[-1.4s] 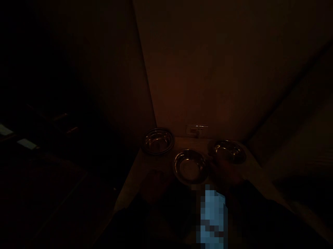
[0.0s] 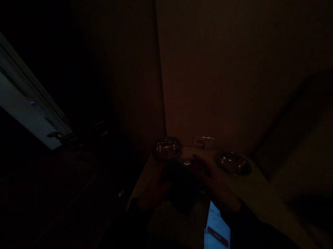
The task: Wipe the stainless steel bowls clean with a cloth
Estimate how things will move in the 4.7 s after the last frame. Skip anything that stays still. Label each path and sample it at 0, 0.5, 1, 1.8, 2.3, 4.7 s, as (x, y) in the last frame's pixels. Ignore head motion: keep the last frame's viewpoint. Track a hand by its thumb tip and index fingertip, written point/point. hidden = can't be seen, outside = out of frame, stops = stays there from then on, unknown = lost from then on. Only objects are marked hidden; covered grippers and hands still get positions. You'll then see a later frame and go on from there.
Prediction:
stainless steel bowl: (190, 166) (190, 166) (190, 166) (190, 166) (198, 173) (194, 163)
dark green cloth: (183, 185) (185, 189) (185, 181) (203, 187) (229, 166) (219, 159)
left hand: (175, 180)/(174, 165) (174, 179)/(173, 166) (180, 169)/(185, 166) (197, 180)/(196, 174) (186, 167)/(184, 173) (183, 158)/(186, 155)
right hand: (194, 168)/(193, 155) (199, 170)/(198, 155) (191, 183)/(190, 165) (206, 181)/(201, 171) (228, 169)/(228, 158) (219, 180)/(208, 171)

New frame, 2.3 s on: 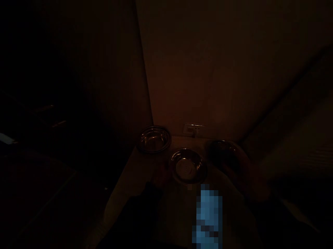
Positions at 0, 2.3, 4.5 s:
stainless steel bowl: (188, 166) (186, 157) hidden
dark green cloth: (225, 158) (219, 152) (181, 168)
left hand: (175, 160)/(173, 165) (171, 149)/(175, 146) unknown
right hand: (222, 161)/(222, 148) (211, 173)/(199, 163) (182, 173)/(178, 170)

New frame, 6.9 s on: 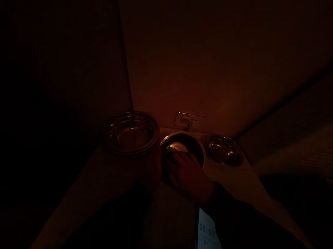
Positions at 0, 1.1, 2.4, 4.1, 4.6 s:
dark green cloth: (171, 162) (174, 163) (175, 155) (176, 173) (170, 161)
right hand: (169, 172)/(165, 164) (173, 167)/(168, 160) (173, 160)/(168, 149) (174, 184)/(171, 181) (164, 180)/(161, 162)

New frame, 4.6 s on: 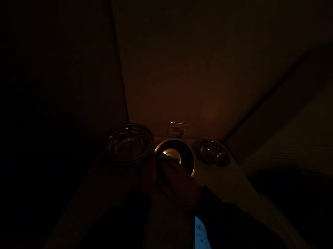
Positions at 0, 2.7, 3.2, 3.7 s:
stainless steel bowl: (174, 159) hidden (178, 166) (178, 167)
dark green cloth: (165, 167) (176, 178) (170, 177) (175, 179)
right hand: (160, 185)/(158, 169) (170, 203)/(163, 190) (166, 202)/(159, 185) (170, 204)/(164, 192)

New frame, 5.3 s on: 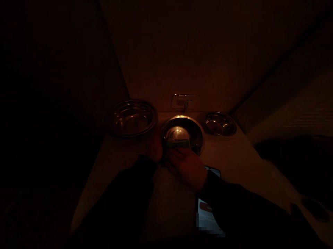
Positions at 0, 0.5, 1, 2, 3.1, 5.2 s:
dark green cloth: (176, 147) (177, 148) (188, 147) (186, 148) (188, 147) (211, 154)
right hand: (168, 162)/(166, 156) (172, 165)/(168, 158) (183, 164)/(177, 158) (178, 167)/(173, 160) (181, 169)/(175, 162) (198, 178)/(185, 169)

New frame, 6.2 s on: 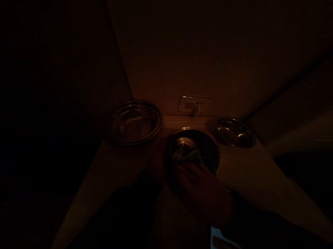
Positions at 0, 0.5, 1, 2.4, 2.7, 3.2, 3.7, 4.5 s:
dark green cloth: (189, 165) (183, 157) (195, 158) (182, 156) (205, 164) (200, 164) (196, 164) (191, 171)
right hand: (179, 188)/(173, 175) (179, 182)/(172, 169) (186, 183)/(180, 171) (177, 171)/(170, 160) (196, 193)/(189, 183) (193, 192)/(183, 180) (187, 189)/(180, 181) (189, 191)/(179, 187)

